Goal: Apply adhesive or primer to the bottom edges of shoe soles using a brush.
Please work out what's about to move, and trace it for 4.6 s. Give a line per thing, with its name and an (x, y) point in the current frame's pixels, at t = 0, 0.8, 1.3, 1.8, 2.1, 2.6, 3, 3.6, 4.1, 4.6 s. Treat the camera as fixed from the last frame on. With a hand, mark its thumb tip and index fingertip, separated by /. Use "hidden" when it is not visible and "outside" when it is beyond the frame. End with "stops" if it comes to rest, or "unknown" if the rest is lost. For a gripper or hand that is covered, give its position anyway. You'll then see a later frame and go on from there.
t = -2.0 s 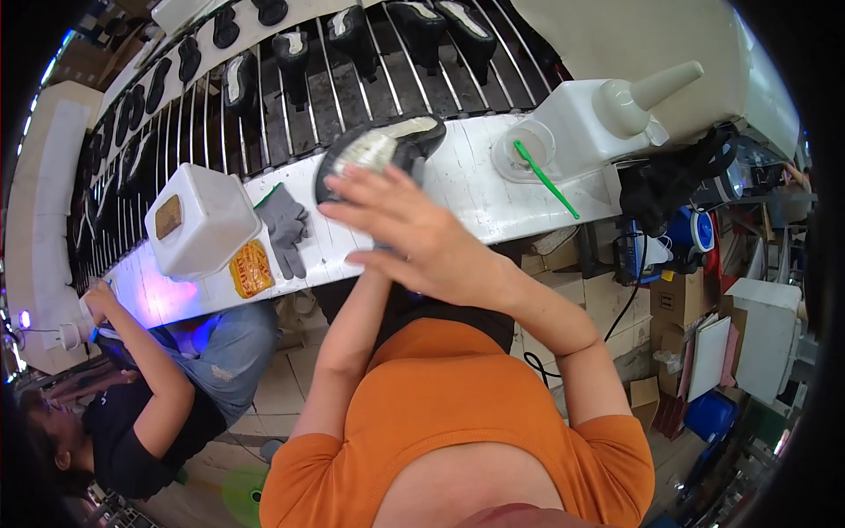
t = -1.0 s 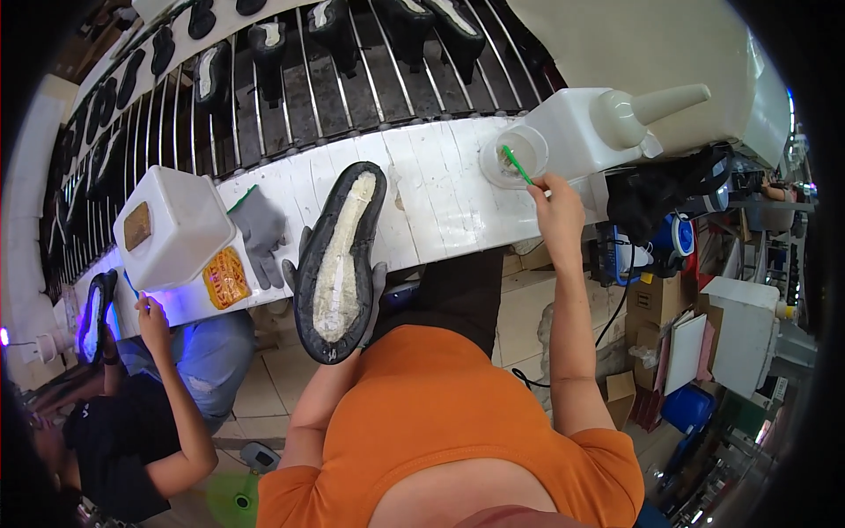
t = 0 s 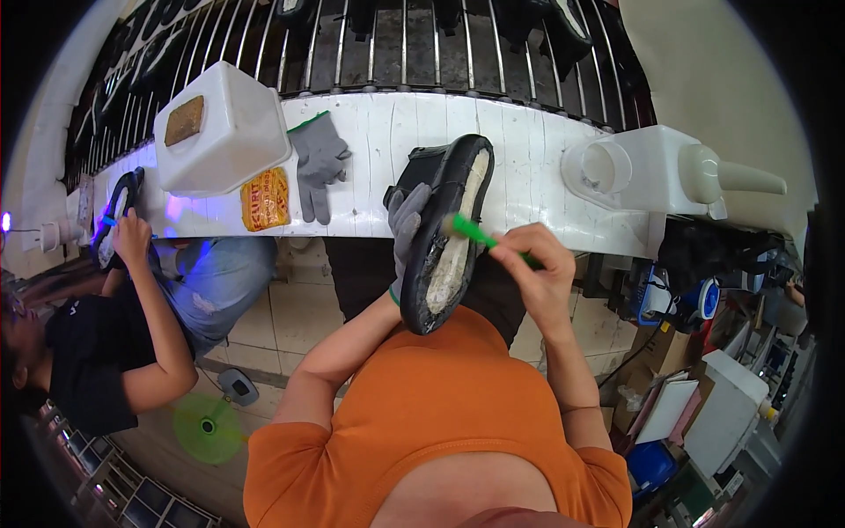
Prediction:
green toothbrush: (486, 239) (506, 155) (504, 158) (466, 289) (492, 205) (476, 276) (487, 207) (487, 248) (503, 178) (603, 168)
black ankle boot without outsole: (445, 232) (449, 235) (448, 235) (447, 230) (449, 226) (439, 219) (451, 220) (459, 222) (473, 174) (450, 174)
left hand: (473, 252)/(433, 215) (483, 248)/(425, 224) (478, 243)/(419, 229) (467, 242)/(426, 207) (469, 232)/(428, 188) (463, 242)/(436, 204) (470, 225)/(445, 174) (466, 273)/(472, 184) (445, 221)/(478, 180) (439, 225)/(443, 144)
right hand: (497, 251)/(501, 245) (520, 173)/(524, 175) (519, 176)/(521, 185) (494, 295)/(497, 288) (511, 217)/(513, 215) (489, 287)/(492, 281) (510, 225)/(509, 222) (513, 254)/(516, 242) (544, 180)/(546, 170) (603, 200)/(607, 189)

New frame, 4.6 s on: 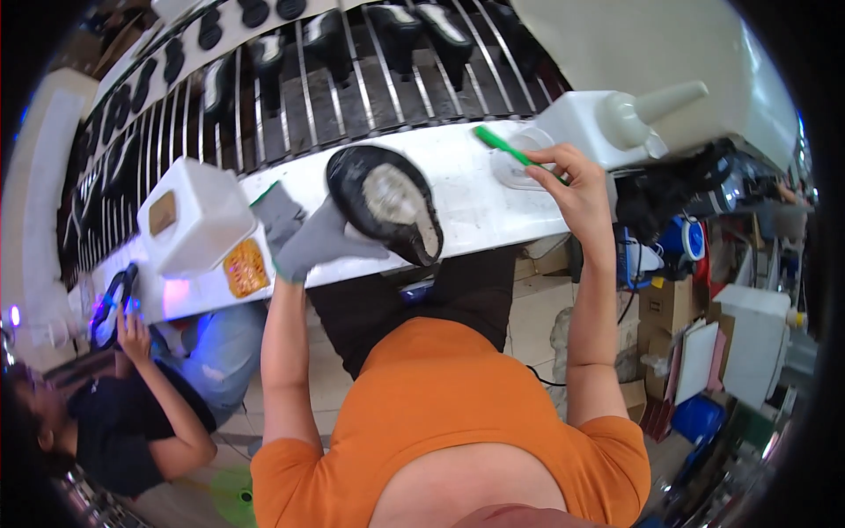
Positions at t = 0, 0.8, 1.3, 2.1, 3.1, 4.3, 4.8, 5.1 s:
green toothbrush: (512, 152) (530, 177) (480, 247) (441, 167) (461, 202) (471, 286) (453, 280) (453, 269)
black ankle boot without outsole: (385, 205) (359, 199) (398, 222) (417, 232) (418, 243) (431, 251) (433, 297) (431, 303)
left hand: (386, 251)/(374, 181) (319, 212)/(346, 184) (347, 207)/(386, 191) (410, 243)/(398, 197) (395, 232)/(408, 205) (398, 199)/(431, 206) (457, 279)/(471, 264) (458, 310)/(473, 312)
right hand: (525, 181)/(526, 170) (535, 192)/(536, 187) (495, 248)/(494, 232) (460, 177)/(467, 170) (485, 200)/(491, 190) (490, 284)/(496, 267) (469, 278)/(473, 259) (470, 268)/(469, 250)

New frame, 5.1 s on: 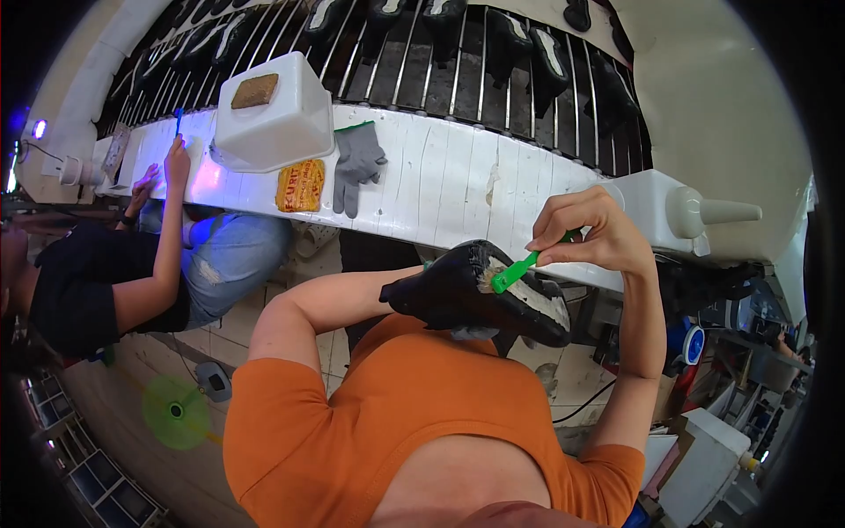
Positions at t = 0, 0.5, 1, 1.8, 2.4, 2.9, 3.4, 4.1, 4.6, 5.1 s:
green toothbrush: (526, 264) (527, 255) (571, 167) (520, 200) (522, 217) (530, 226) (522, 223) (536, 212) (596, 219) (596, 225)
black ankle boot without outsole: (478, 290) (473, 275) (454, 179) (396, 133) outside (270, 31) stops
black ankle boot without outsole: (383, 21) (383, 21) (383, 21) (383, 21) (383, 21) (383, 21) (373, 17) outside (434, 164) (420, 217)
left hand: (505, 306)/(513, 314) (501, 278)/(513, 267) (463, 224)/(427, 158) (390, 157)/(366, 137) outside (253, 80)/(248, 83) (375, 1)/(369, 14) outside (467, 185)/(456, 155) (450, 240)/(443, 202)
right hand: (541, 269)/(546, 253) (544, 259)/(550, 250) (577, 192)/(574, 189) (525, 218)/(525, 219) (527, 231)/(530, 224) (532, 239)/(535, 234) (525, 234)/(529, 229) (536, 225)/(542, 217) (598, 241)/(602, 241) (601, 241)/(597, 241)

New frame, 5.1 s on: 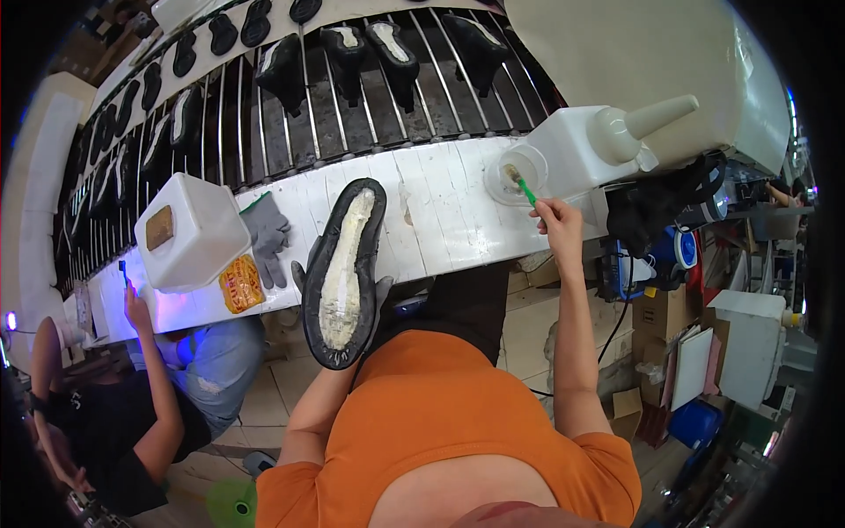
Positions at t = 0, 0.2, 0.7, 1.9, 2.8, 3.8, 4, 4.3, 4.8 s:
green toothbrush: (526, 190) (519, 182) (405, 295) (422, 179) (406, 289) (393, 243) (407, 224) (392, 198) (458, 254)
black ankle boot without outsole: (343, 272) (353, 274) (383, 266) (398, 265) (390, 259) (397, 239) (398, 222) (399, 220) (390, 298)
left hand: (383, 278)/(358, 247) (389, 280)/(362, 246) (414, 286)/(379, 254) (419, 272)/(365, 251) (410, 262)/(361, 236) (395, 291)/(402, 224) (392, 275)/(406, 220) (391, 267)/(404, 216) (398, 300)/(384, 256)
right hand: (537, 204)/(534, 204) (530, 202)/(527, 197) (420, 303)/(418, 291) (437, 191)/(445, 192) (423, 289)/(423, 282) (428, 233)/(438, 227) (430, 228)/(432, 217) (427, 203)/(428, 192) (467, 265)/(461, 269)

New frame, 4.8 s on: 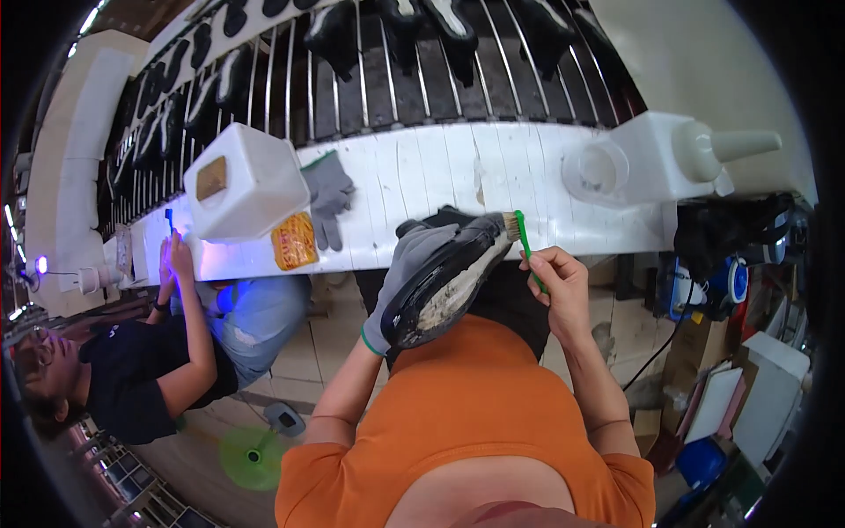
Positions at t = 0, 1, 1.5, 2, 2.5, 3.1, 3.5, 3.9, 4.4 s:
green toothbrush: (526, 244) (507, 259) (615, 191) (597, 183) (592, 163) (518, 217) (481, 160) (453, 89) (508, 175)
black ankle boot without outsole: (449, 277) (460, 251) (403, 219) (391, 214) (450, 225) (460, 216) stops
left hand: (458, 281)/(452, 235) (476, 278)/(476, 223) (416, 243)/(405, 213) (345, 209)/(367, 186) (397, 193)/(436, 180) (418, 195)/(436, 170) (439, 221)/(434, 178) (453, 231)/(426, 170) (436, 204)/(447, 176)
right hand: (533, 257)/(526, 259) (531, 270)/(528, 257) (624, 216)/(628, 216) (608, 206)/(612, 203) (594, 177)/(586, 171) (540, 229)/(541, 215) (506, 174)/(513, 162) (486, 105)/(490, 100) (537, 177)/(542, 165)

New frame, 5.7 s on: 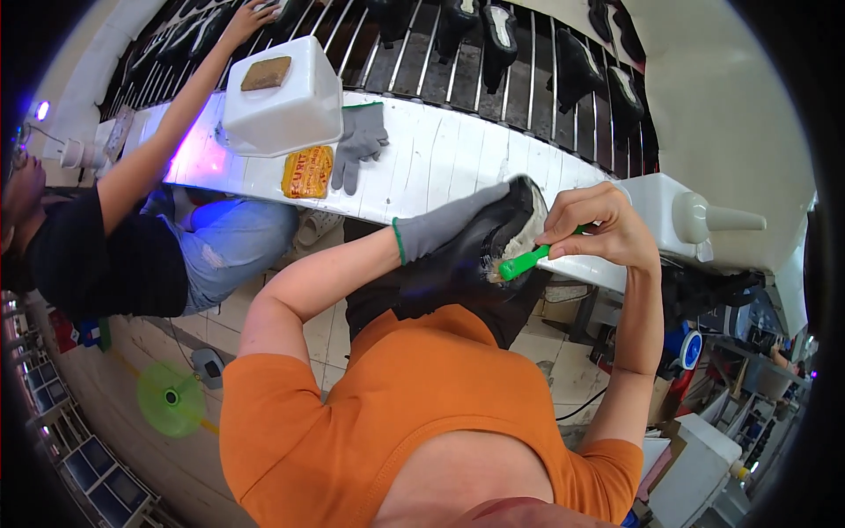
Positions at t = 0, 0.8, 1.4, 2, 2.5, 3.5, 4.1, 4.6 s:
green toothbrush: (533, 256) (541, 247) (530, 196) (567, 191) (541, 188) (519, 177) (515, 185) (508, 188)
black ankle boot without outsole: (478, 253) (477, 277) (484, 233) (456, 173) (454, 165) outside (314, 19) (314, 19)
left hand: (506, 193)/(525, 209) (524, 302)/(531, 302) (503, 183)/(518, 201) (452, 216)/(434, 151) (438, 230)/(432, 142) outside (299, 52)/(290, 68) outside
right hand: (551, 264)/(549, 244) (555, 250)/(553, 234) (549, 209)/(549, 203) (575, 187)/(559, 177) (547, 188)/(535, 179) (521, 196)/(521, 188) (517, 204)/(519, 197) (511, 206)/(515, 200)

